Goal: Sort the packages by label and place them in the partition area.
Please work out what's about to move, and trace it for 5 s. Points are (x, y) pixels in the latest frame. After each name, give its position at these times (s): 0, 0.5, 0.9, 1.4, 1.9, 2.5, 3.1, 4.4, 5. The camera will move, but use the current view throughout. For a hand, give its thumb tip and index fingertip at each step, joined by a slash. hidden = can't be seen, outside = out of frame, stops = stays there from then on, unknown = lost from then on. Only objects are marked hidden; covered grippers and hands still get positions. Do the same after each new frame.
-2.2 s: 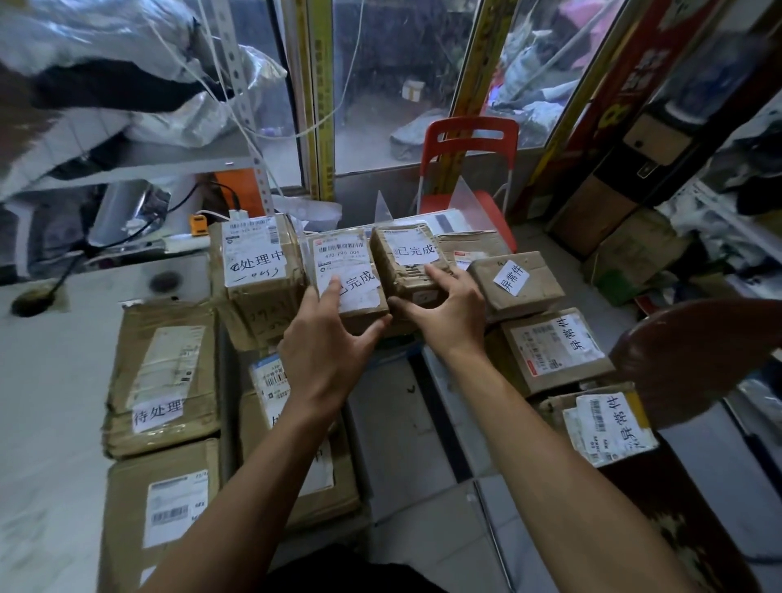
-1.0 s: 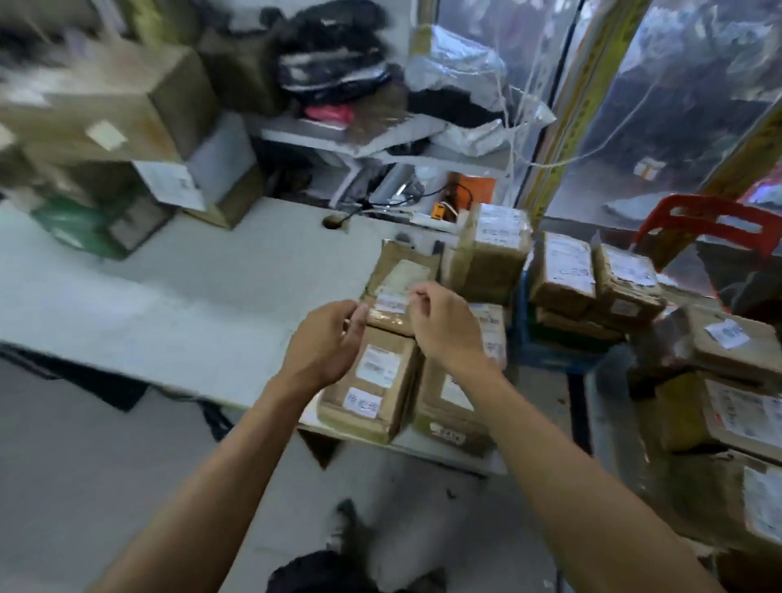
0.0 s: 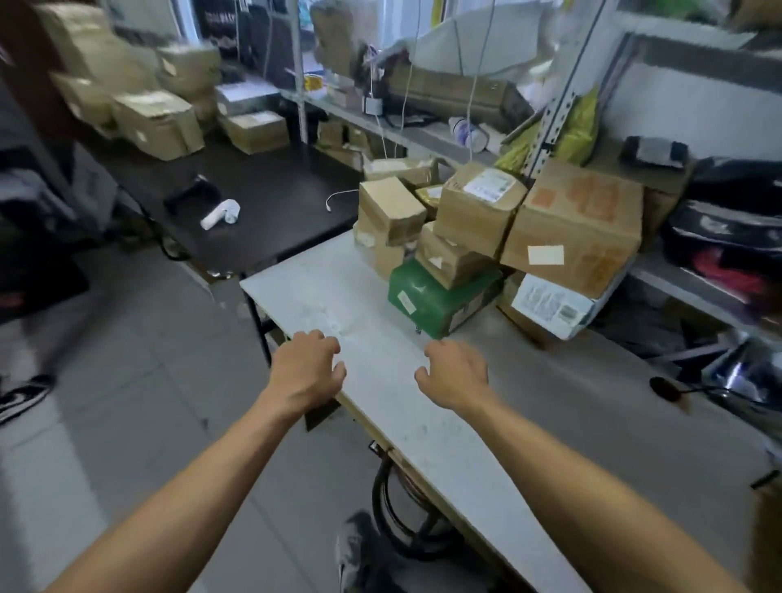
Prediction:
cardboard box labelled 异常件: (391, 210) (386, 197) (377, 202) (384, 238) (438, 454) outside outside hidden hidden
left hand: (343, 357)/(337, 344) (343, 230)/(341, 226) (349, 207)/(349, 215) (363, 213)/(383, 227) (406, 371)/(431, 412) outside outside unknown
right hand: (428, 364)/(431, 359) (380, 220)/(393, 204) (377, 202)/(395, 208) (392, 250)/(385, 267) (433, 506)/(465, 500) outside outside unknown

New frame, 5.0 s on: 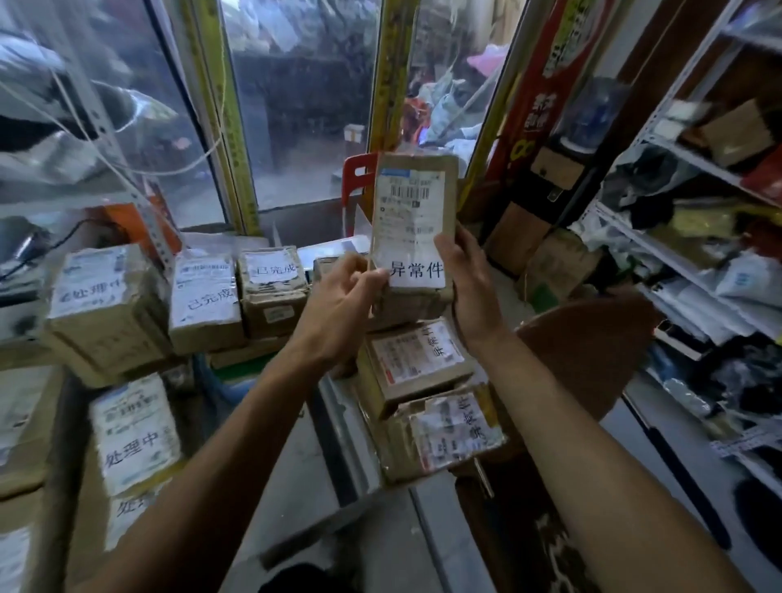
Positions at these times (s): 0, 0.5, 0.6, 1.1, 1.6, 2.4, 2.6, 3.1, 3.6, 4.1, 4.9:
cardboard box labelled 异常件: (413, 232) (363, 189) (357, 202) (362, 235) (363, 248) (358, 245) (350, 246) (360, 249) stops
left hand: (387, 266)/(386, 275) (364, 201)/(327, 173) (362, 202)/(309, 174) (337, 229)/(323, 228) (331, 240)/(326, 262) (330, 241)/(322, 254) (324, 254)/(315, 267) (148, 426)/(119, 412) unknown
right hand: (431, 231)/(426, 223) (386, 174)/(371, 160) (381, 182)/(365, 166) (379, 209)/(364, 191) (369, 229)/(356, 209) (383, 214)/(376, 208) (386, 221)/(377, 216) (182, 389)/(160, 382) outside unknown

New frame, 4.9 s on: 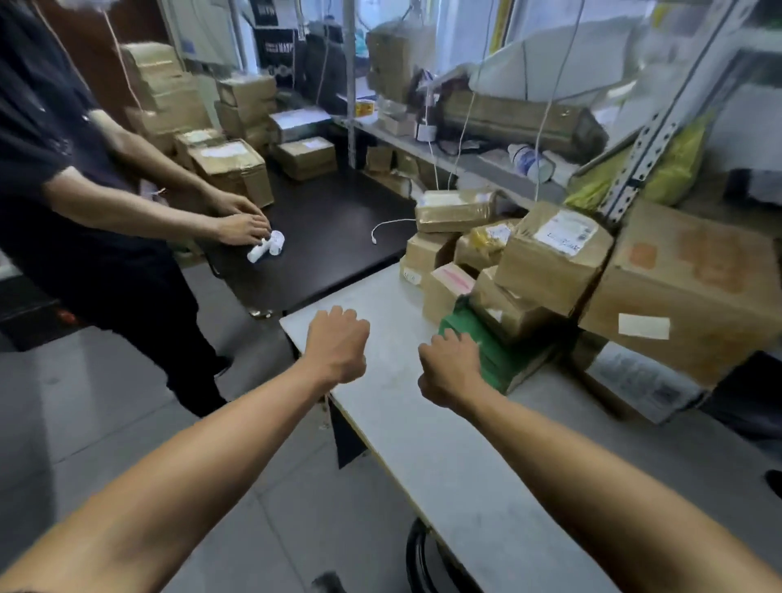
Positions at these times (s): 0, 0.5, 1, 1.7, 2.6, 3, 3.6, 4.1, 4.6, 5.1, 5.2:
long cardboard box labelled 处理中: (455, 209) (451, 197) (450, 209) (413, 246) outside outside hidden hidden outside hidden hidden
left hand: (352, 344)/(353, 340) (406, 231)/(402, 231) (425, 202)/(420, 212) (395, 199)/(397, 204) (564, 483)/(581, 501) outside unknown
right hand: (431, 367)/(432, 366) (453, 216)/(457, 217) (469, 197)/(488, 204) (424, 204)/(428, 211) outside unknown

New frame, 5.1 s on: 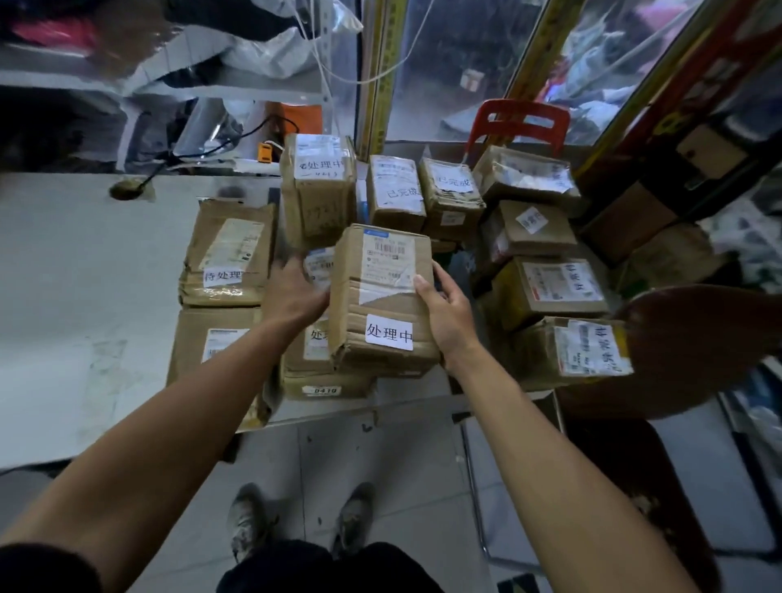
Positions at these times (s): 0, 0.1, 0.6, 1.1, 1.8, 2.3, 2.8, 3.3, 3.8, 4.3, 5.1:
long cardboard box labelled 处理中: (382, 300) (395, 306) (375, 305) (320, 313) (315, 327) (311, 323) (314, 313) stops
small flat yellowish box with white label: (318, 269) (329, 270) (300, 288) (258, 241) (330, 238) (335, 245) (324, 235) (334, 236) (311, 237) stops
left hand: (353, 275)/(320, 260) (363, 278)/(320, 252) (335, 283)/(303, 252) (285, 240)/(237, 193) (331, 277)/(337, 215) (319, 268)/(346, 224) (308, 226)/(341, 216) (315, 244)/(335, 231) (211, 264)/(225, 246) outside outside
right hand: (415, 278)/(425, 261) (428, 287)/(438, 269) (410, 286)/(422, 265) (348, 281)/(364, 258) (340, 284)/(359, 260) (338, 284)/(354, 266) (341, 293)/(357, 270) (340, 293)/(359, 270) (259, 270)/(262, 257) outside outside

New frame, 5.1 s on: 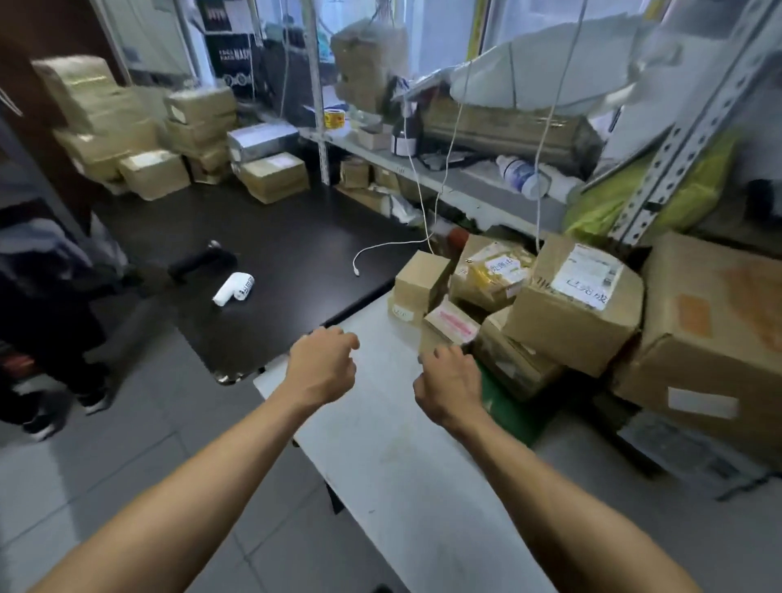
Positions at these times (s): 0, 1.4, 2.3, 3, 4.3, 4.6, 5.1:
small cardboard box labelled 已完成: (422, 279) (400, 247) (562, 501) hidden hidden hidden hidden
left hand: (348, 354)/(357, 340) (388, 221)/(400, 240) (503, 503)/(530, 512) unknown
right hand: (424, 373)/(425, 367) (399, 250)/(421, 236) (588, 560)/(632, 557) unknown

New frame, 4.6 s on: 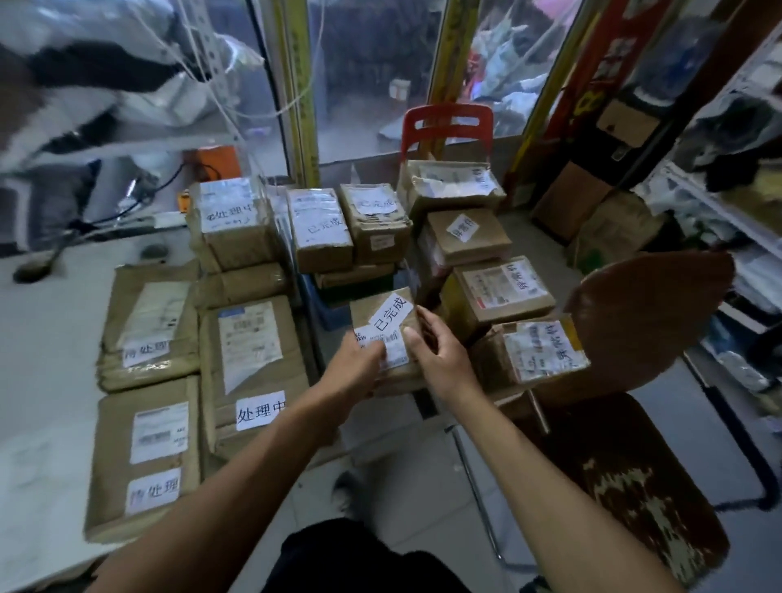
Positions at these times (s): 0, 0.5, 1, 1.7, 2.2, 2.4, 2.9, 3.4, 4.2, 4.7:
small cardboard box labelled 已完成: (387, 336) (361, 336) (349, 348) hidden hidden hidden hidden hidden hidden hidden
left hand: (383, 350)/(388, 340) (368, 333)/(350, 330) (329, 357)/(333, 348) outside outside outside outside outside outside outside
right hand: (406, 328)/(413, 305) (365, 334)/(368, 322) (361, 340)/(372, 317) outside outside outside outside outside outside outside

